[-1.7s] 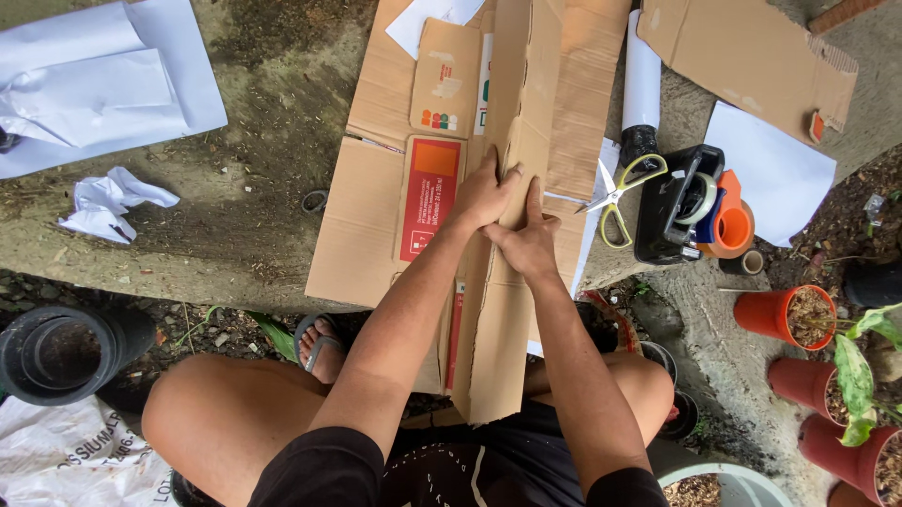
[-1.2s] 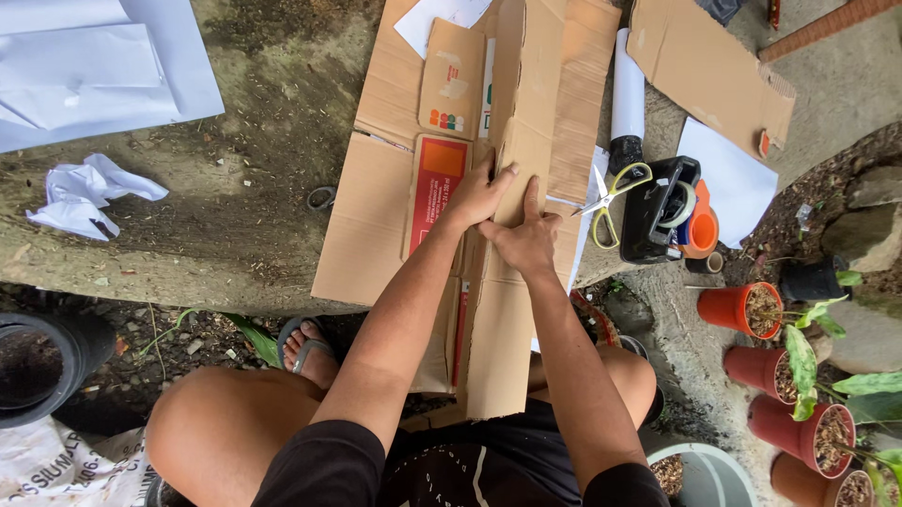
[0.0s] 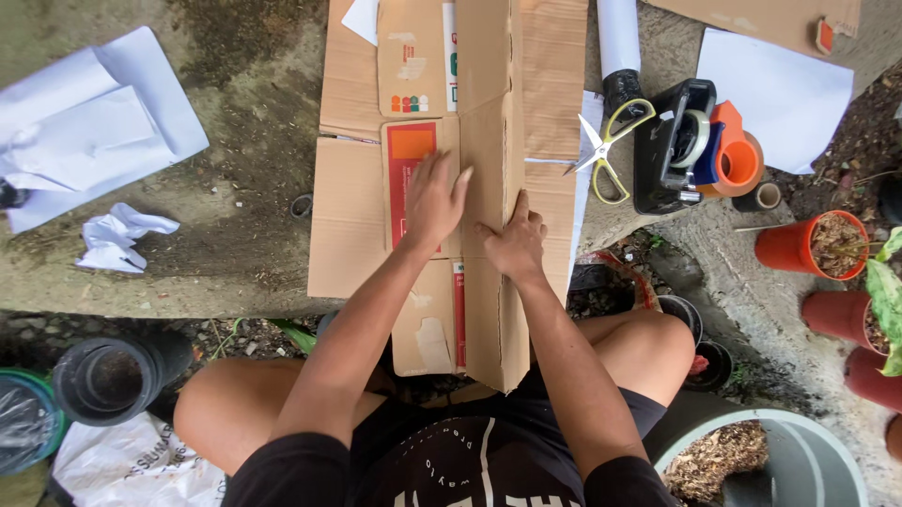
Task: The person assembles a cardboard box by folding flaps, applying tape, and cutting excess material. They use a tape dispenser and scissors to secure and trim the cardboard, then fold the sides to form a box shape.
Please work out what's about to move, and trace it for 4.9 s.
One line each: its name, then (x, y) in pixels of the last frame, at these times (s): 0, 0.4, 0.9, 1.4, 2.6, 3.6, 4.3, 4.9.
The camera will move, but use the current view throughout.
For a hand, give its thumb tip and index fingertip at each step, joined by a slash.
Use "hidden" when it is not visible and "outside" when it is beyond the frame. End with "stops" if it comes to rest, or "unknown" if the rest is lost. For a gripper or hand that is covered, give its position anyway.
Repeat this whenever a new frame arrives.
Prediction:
folded cardboard box with red label: (472, 183) (456, 190) (461, 188) (461, 170) (441, 135) (440, 143) (464, 198) (450, 149)
left hand: (470, 169)/(449, 145) (438, 221)/(424, 170) (487, 134)/(499, 134) (463, 136)/(493, 142) (434, 140)/(501, 104) (390, 209)/(363, 121) (450, 207)/(405, 176) (417, 139)/(400, 108)
right hand: (478, 230)/(531, 193) (486, 232)/(525, 182) (489, 249)/(540, 213) (485, 243)/(530, 217) (554, 240)/(554, 141) (525, 226)/(517, 201) (524, 206)/(552, 188) (409, 82)/(442, 25)

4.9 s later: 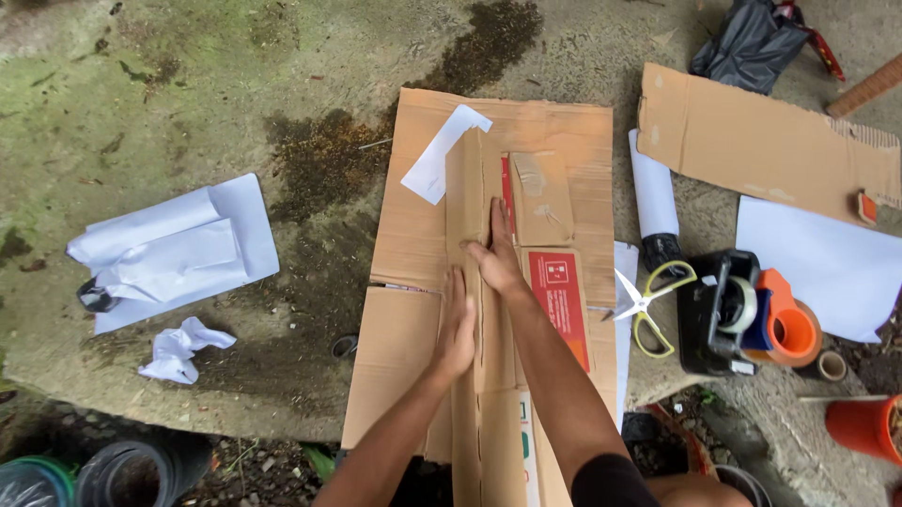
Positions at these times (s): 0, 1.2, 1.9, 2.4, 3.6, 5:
folded cardboard box with red label: (500, 307) (504, 303) (507, 299) (510, 298) (505, 300) (515, 318)
left hand: (471, 301)/(457, 269) (470, 209)/(459, 187) (496, 253)/(457, 224) (496, 249)/(459, 219) (500, 269)/(456, 241) (495, 282)/(457, 256)
right hand: (466, 246)/(499, 199) (484, 191)/(492, 165) (484, 193)/(489, 168) (489, 195)/(501, 175) (509, 260)/(507, 243) outside/(534, 460)

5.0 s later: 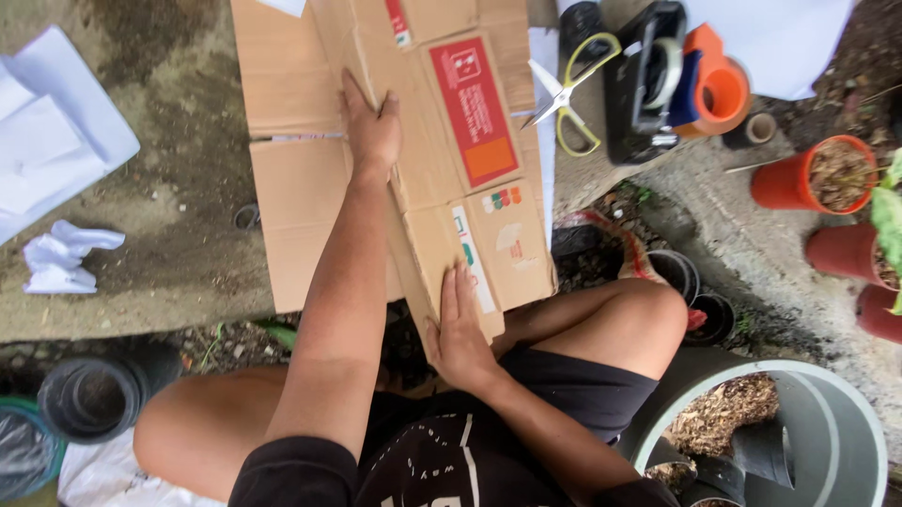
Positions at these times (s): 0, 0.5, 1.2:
yellow-handled scissors: (564, 97) (564, 97) (580, 129)
right hand: (430, 323)/(453, 269) (563, 147)/(590, 116) (566, 168)/(574, 171)

